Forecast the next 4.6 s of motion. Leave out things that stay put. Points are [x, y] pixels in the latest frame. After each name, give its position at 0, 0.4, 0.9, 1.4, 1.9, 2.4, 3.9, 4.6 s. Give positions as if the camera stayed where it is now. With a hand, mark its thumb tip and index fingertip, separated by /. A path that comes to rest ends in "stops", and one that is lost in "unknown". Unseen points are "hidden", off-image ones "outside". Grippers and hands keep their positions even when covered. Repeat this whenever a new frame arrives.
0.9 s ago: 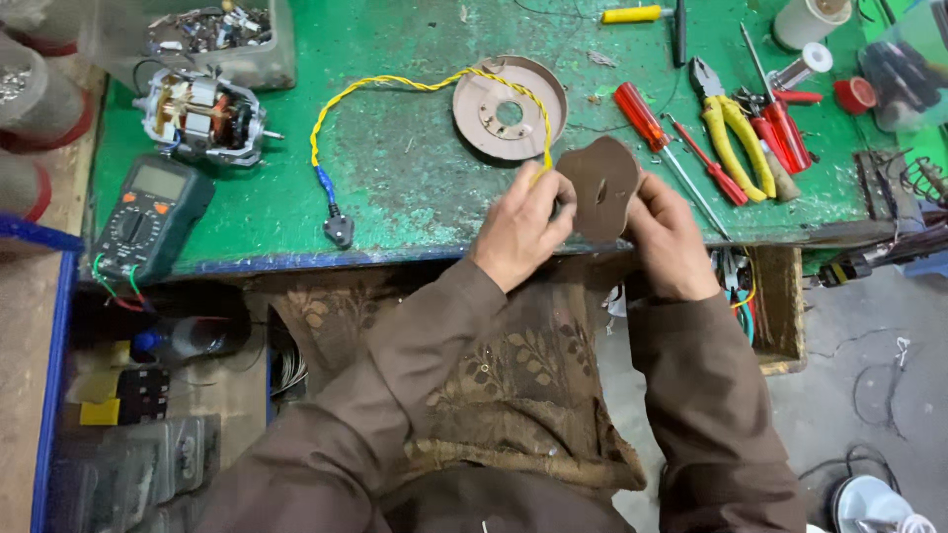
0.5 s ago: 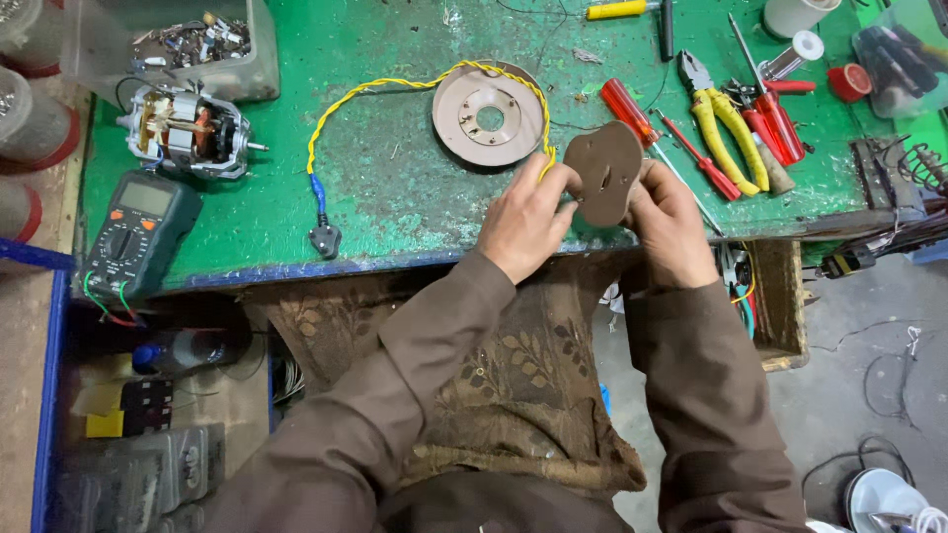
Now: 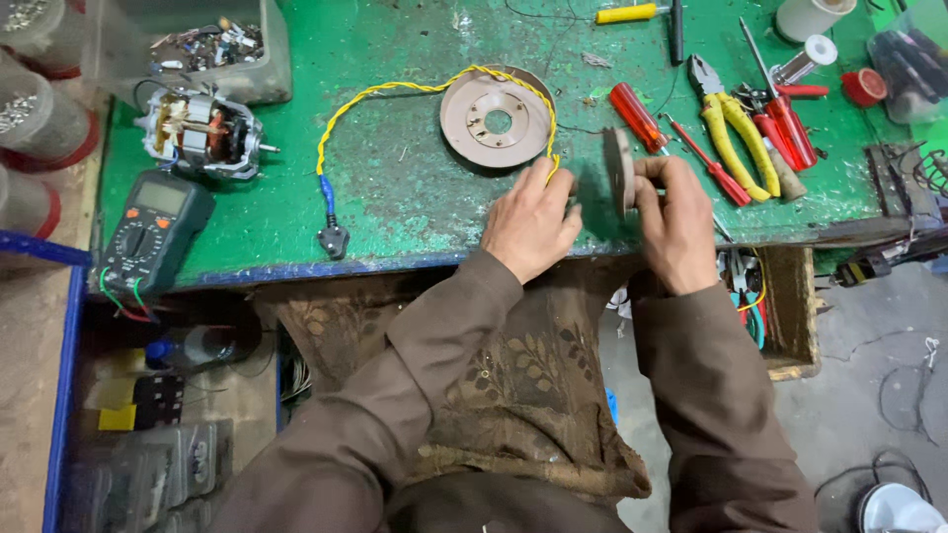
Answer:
brown oval plastic cover: [619, 173] [506, 223] [487, 225] stops
yellow twisted cord with black plug and connector: [432, 87] [392, 82] [339, 99] [374, 100] [406, 96] [418, 82] [333, 94] [333, 94]
left hand: [573, 210]/[567, 196] [433, 155]/[425, 134] [365, 221]/[331, 171] [463, 255]/[486, 185] [339, 252]/[293, 209] [355, 251]/[336, 219] [388, 289]/[359, 295] [472, 284]/[450, 287]
right hand: [635, 178]/[638, 173] [532, 230]/[529, 223] [556, 248]/[549, 222] [468, 274]/[501, 228] [528, 235]/[534, 198] [518, 217]/[538, 170] [608, 135]/[602, 119] [607, 124]/[589, 99]

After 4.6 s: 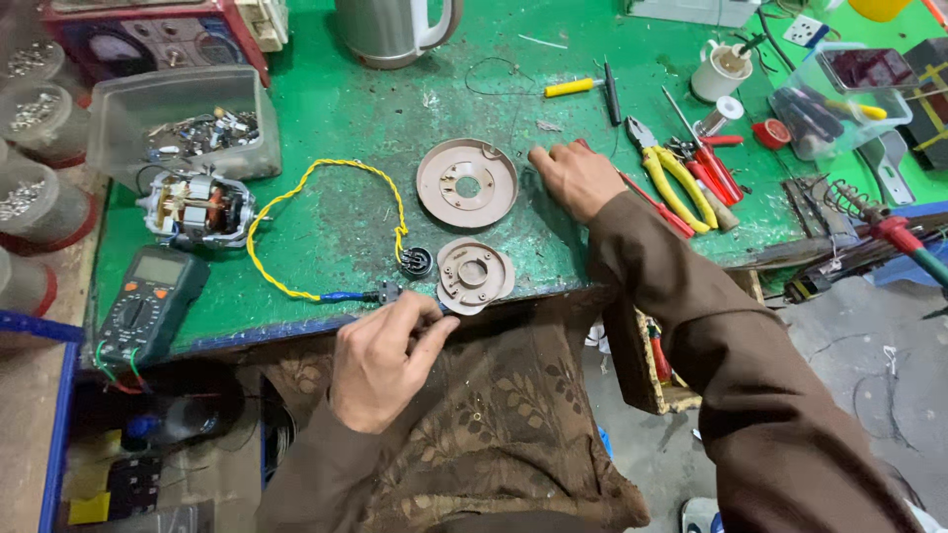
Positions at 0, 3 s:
yellow-handled small tool: [572, 87] [436, 501]
black stick-shaped tool: [610, 93] [737, 317]
left hand: [452, 319]/[433, 323] [411, 526]/[411, 495]
right hand: [559, 175]/[540, 156] [738, 288]/[754, 289]

